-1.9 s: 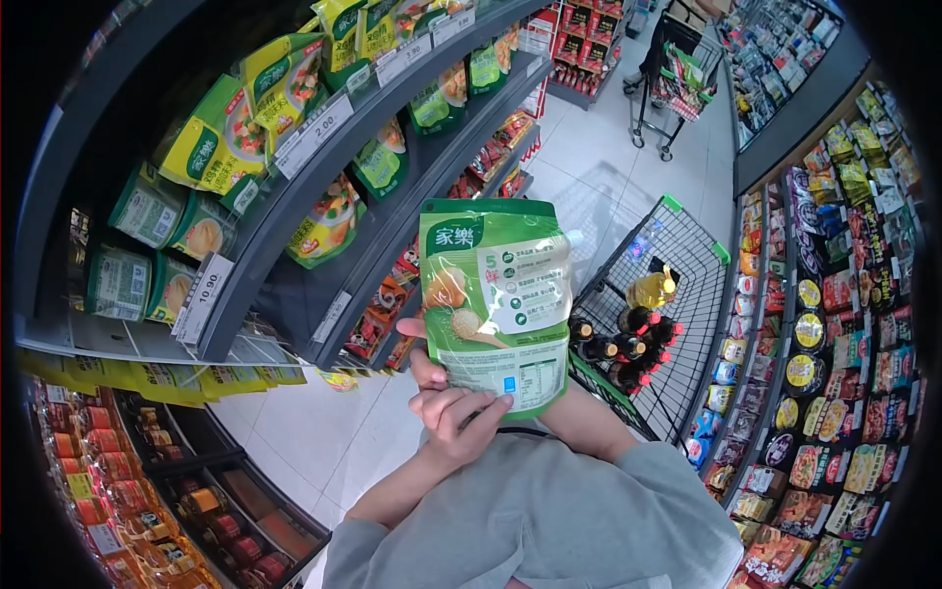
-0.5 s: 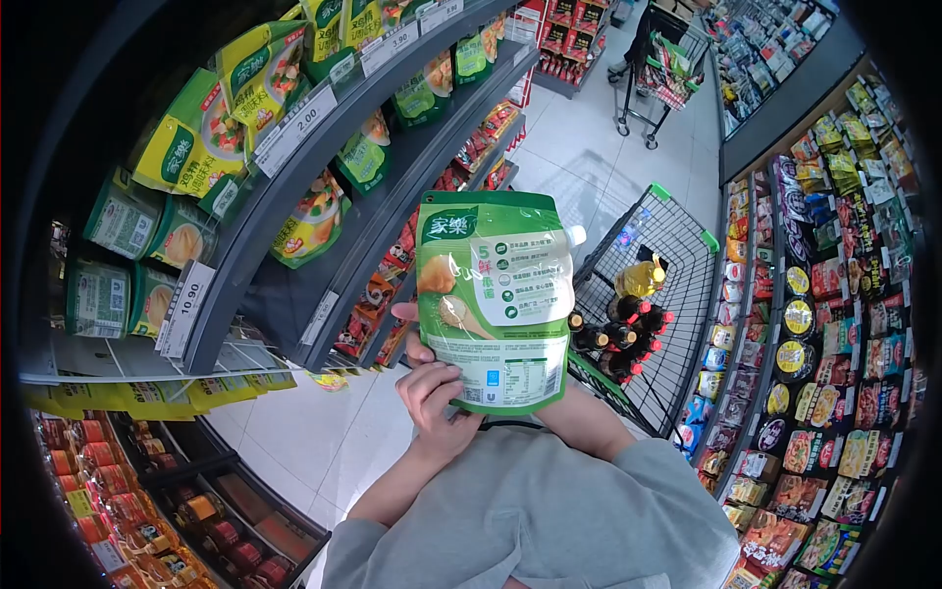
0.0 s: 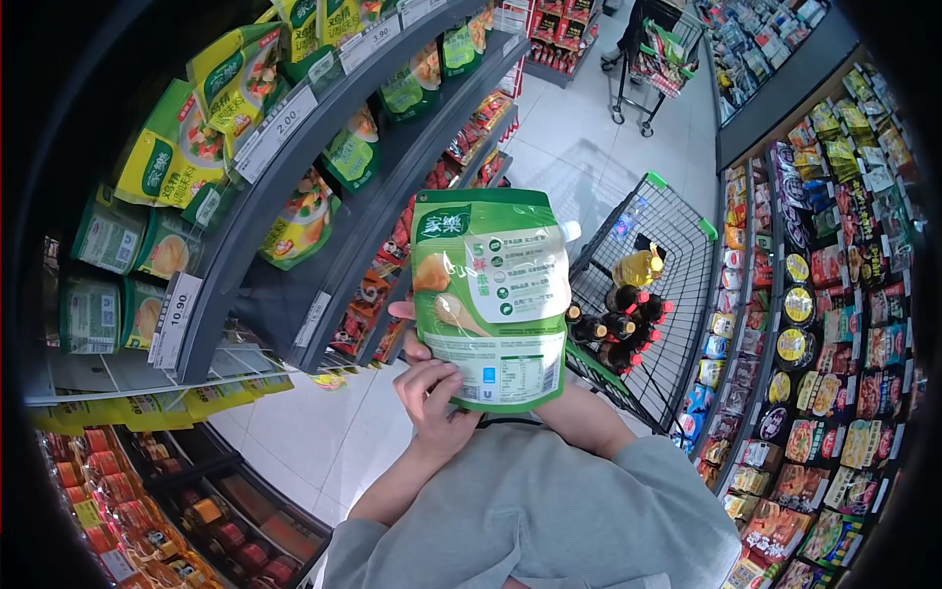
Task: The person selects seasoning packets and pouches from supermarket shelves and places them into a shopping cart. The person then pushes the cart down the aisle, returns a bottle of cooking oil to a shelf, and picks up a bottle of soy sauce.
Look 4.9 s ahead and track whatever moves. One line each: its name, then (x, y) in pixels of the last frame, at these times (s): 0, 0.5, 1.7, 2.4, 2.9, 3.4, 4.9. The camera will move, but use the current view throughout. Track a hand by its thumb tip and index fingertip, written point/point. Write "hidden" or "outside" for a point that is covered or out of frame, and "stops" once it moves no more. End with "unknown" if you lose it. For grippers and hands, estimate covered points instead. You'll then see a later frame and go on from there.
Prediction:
yellow and green spouted seasoning pouch: (490, 297) (495, 308) (618, 265) (619, 232) stops
green reduced-salt chicken seasoning pouch: (464, 43) (464, 43) (464, 43) (464, 43) (464, 43) (464, 43) (549, 30)
shopping cart with green trim: (637, 302) (637, 302) (638, 274) (652, 271) (661, 264) (655, 246) (642, 230)
left hand: (474, 388)/(457, 379) (477, 372)/(453, 340) (558, 371)/(545, 370) (566, 347)/(557, 349) (579, 318)/(571, 320) (574, 243)/(570, 242) (527, 32)/(538, 21)
right hand: (488, 273)/(415, 276) (472, 305)/(440, 303) (634, 264)/(633, 270) (611, 283)/(603, 285) (643, 355)/(646, 345) (607, 344)/(612, 338) (610, 315)/(616, 322)

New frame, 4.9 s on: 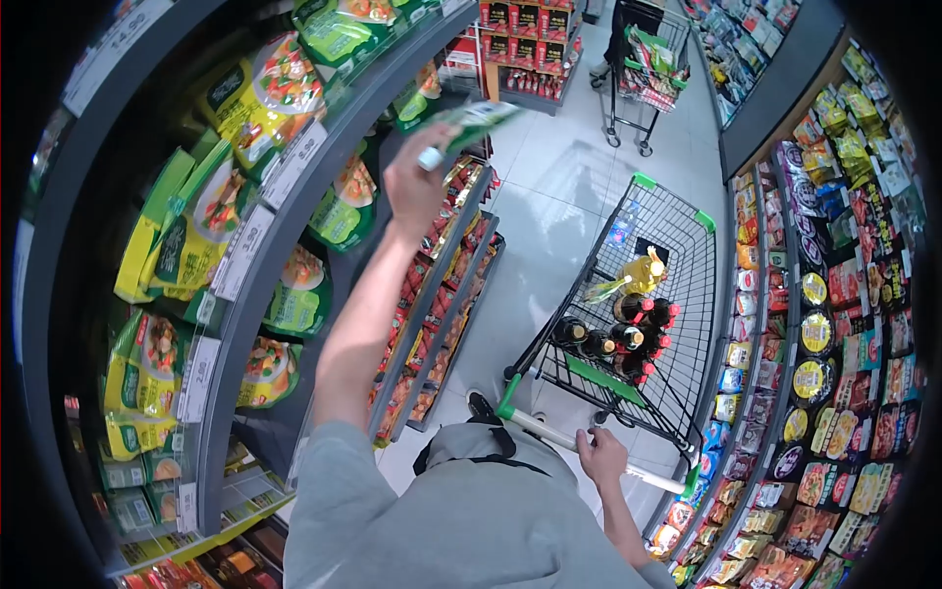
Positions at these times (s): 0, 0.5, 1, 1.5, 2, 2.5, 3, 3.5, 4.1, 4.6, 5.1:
green reduced-salt chicken seasoning pouch: (468, 130) (576, 348) (571, 407) (570, 406) (584, 419) (582, 410) (590, 404) (591, 429) (625, 456) (561, 422) (570, 437)
shopping cart with green trim: (630, 312) (655, 335) stops
left hand: (437, 145)/(448, 126) (541, 340)/(544, 352) (530, 411)/(538, 393) (526, 422)/(538, 401) (543, 448)/(555, 432) (537, 445)/(552, 421) (544, 433)/(556, 412) (531, 433)/(546, 432) (592, 430)/(593, 442) (586, 421)/(583, 437) (594, 435)/(596, 459)
right hand: (582, 433)/(590, 434) (594, 410)/(593, 383) (598, 454)/(594, 427) (595, 458)/(599, 434) (582, 470)/(587, 453) (593, 463)/(583, 455) (607, 468)/(582, 442) (649, 447)/(620, 437) (660, 421)/(655, 421) (621, 441)/(616, 420) (604, 459)/(605, 429)

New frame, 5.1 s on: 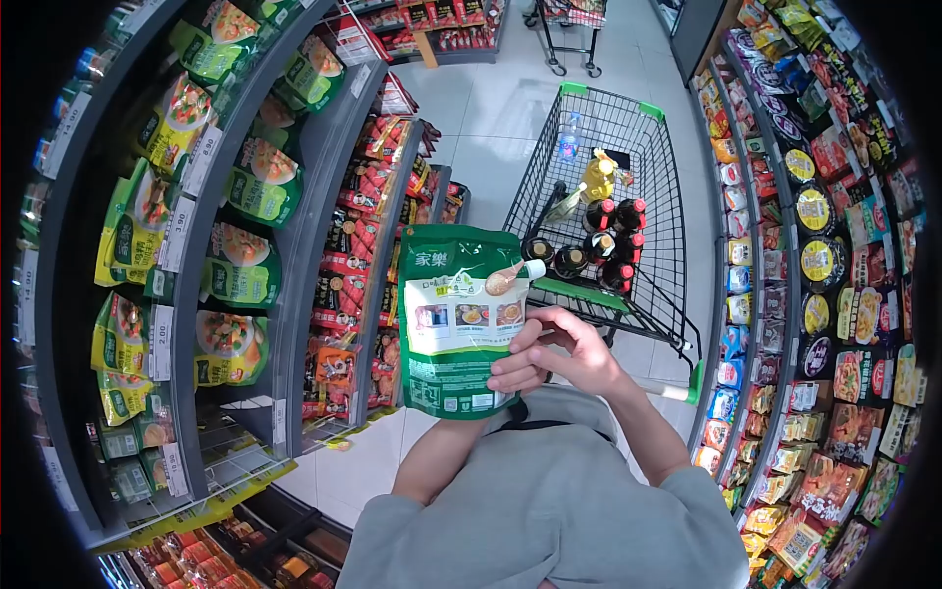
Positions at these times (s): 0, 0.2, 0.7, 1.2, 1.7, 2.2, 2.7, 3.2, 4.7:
green reduced-salt chicken seasoning pouch: (461, 321) (462, 323) (465, 325) (464, 330) (574, 380) (597, 216) (555, 186) (554, 209) (554, 209)
orange hot pot base in a clear packet: (333, 367) (333, 367) (333, 367) (333, 367) (333, 367) (333, 367) (333, 367) (333, 367) (339, 390)
shopping cart with green trim: (599, 221) (599, 221) (599, 221) (599, 221) (599, 221) (590, 218) (577, 201) (561, 216) (565, 222)
left hand: (498, 318)/(510, 348) (498, 320)/(511, 351) (497, 321)/(513, 355) (499, 323)/(518, 360) (565, 331)/(555, 345) (531, 313)/(518, 324) (522, 312)/(511, 321) (518, 309)/(505, 319) (339, 368)/(336, 370)
right hand: (534, 352)/(526, 317) (534, 354)/(526, 320) (536, 358)/(529, 324) (540, 362)/(533, 328) (623, 364)/(610, 366) (594, 193)/(597, 205) (548, 168)/(551, 171) (543, 261)/(541, 260) (529, 338)/(540, 342)

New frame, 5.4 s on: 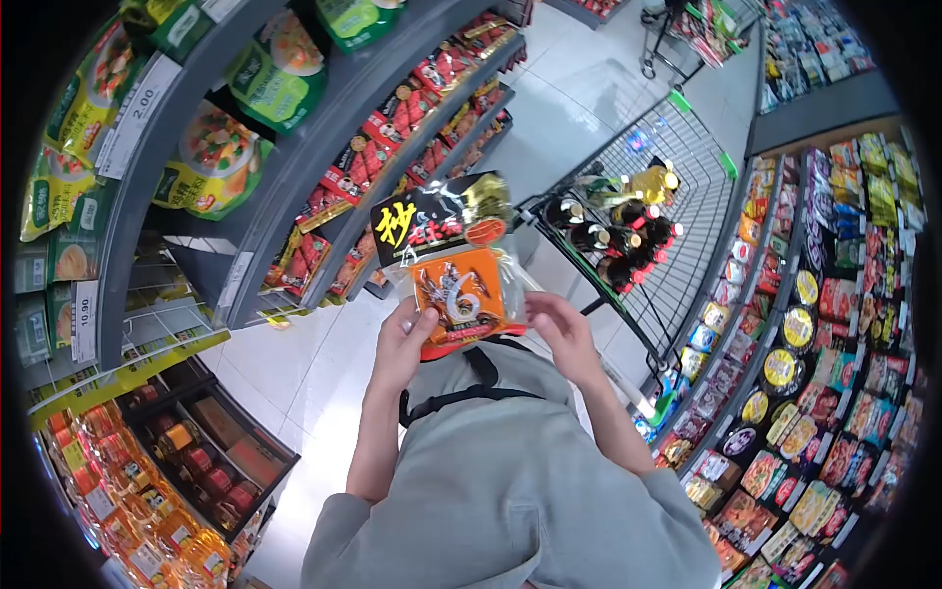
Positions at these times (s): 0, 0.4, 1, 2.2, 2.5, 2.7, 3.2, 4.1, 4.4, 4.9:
orange hot pot base in a clear packet: (453, 268) (553, 305) (564, 312) (535, 314) (533, 301) (534, 299) (535, 300) (594, 294) (619, 206) (616, 167)
left hand: (433, 309)/(439, 295) (502, 360)/(520, 342) (514, 372)/(529, 346) (515, 343)/(546, 340) (528, 343)/(562, 347) (531, 342)/(565, 349) (539, 339)/(572, 348) (548, 329)/(544, 336) (528, 338)/(525, 334) (488, 342)/(486, 337)
right hand: (533, 317)/(529, 305) (584, 372)/(572, 356) (594, 374)/(580, 379) (559, 472)/(563, 413) (539, 440)/(549, 404) (547, 432)/(555, 404) (554, 424)/(562, 404) (610, 321)/(599, 315) (627, 215)/(622, 214) (598, 184)/(595, 190)

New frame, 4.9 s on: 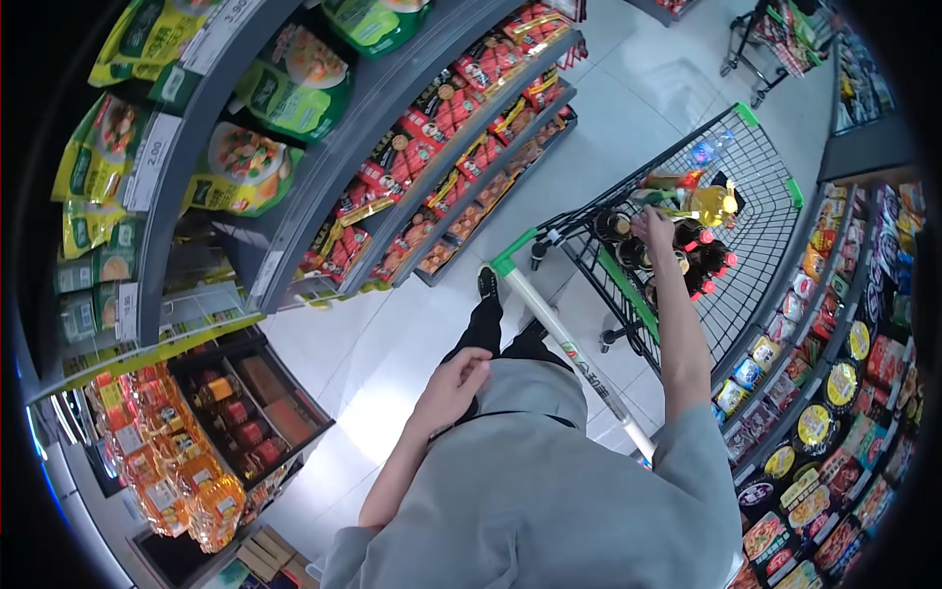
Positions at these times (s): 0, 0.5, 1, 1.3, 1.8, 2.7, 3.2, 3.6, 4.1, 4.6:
red and black Haidilao hot pot base packet: (424, 130) (424, 130) (458, 86) (455, 92) (431, 168) (542, 362) (559, 375) (543, 350) (539, 343) (481, 335)
left hand: (484, 366)/(487, 358) (408, 222)/(413, 223) (430, 98)/(421, 112) (433, 99)/(425, 108) (416, 174)/(421, 175) (466, 322)/(505, 320) (488, 343)/(527, 344) (470, 331)/(504, 319) (469, 334)/(504, 320) (511, 343)/(530, 374)
right hand: (646, 202)/(644, 207) (643, 350)/(646, 344) (593, 364)/(610, 353) (595, 362)/(612, 350) (593, 359)/(604, 351) (566, 410)/(557, 395) (587, 425)/(569, 413) (582, 410)/(562, 400) (616, 396)/(569, 386) (488, 495)/(482, 439)

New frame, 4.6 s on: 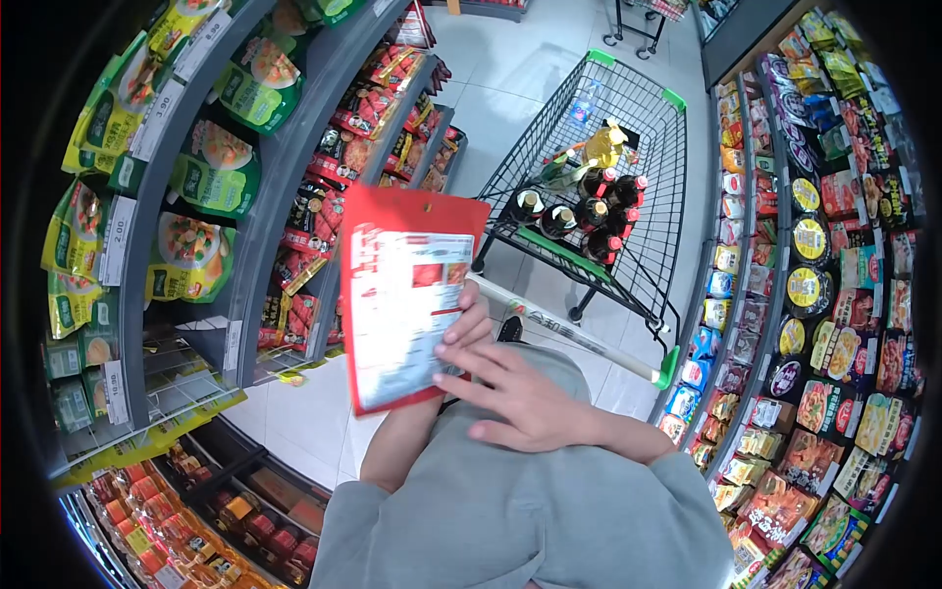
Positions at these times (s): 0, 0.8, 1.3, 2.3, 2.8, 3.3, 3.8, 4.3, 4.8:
red and black Haidilao hot pot base packet: (412, 297) (517, 276) (565, 154) (550, 154) (550, 154) (550, 154) hidden hidden hidden
red and black Haidilao hot pot base packet: (367, 110) (367, 110) (367, 110) (368, 109) (375, 123) (496, 225) (509, 248) (422, 270) (432, 272)
shopping cart with green trim: (596, 186) (596, 186) (596, 186) (571, 172) (578, 164) (599, 181) stops
left hand: (436, 287)/(462, 305) (477, 283)/(486, 279) (427, 297)/(441, 294) (364, 126)/(364, 138) (363, 140)/(360, 151) (447, 287)/(452, 279) (462, 280)/(463, 262) (434, 253)/(487, 287) (443, 257)/(499, 283)
right hand: (474, 434)/(443, 378) (549, 292)/(543, 287) (564, 160)/(568, 161) (526, 315)/(538, 299) (528, 301)/(536, 286) (532, 260)/(524, 248) (552, 299)/(539, 284) (473, 393)/(459, 345) (485, 386)/(483, 355)

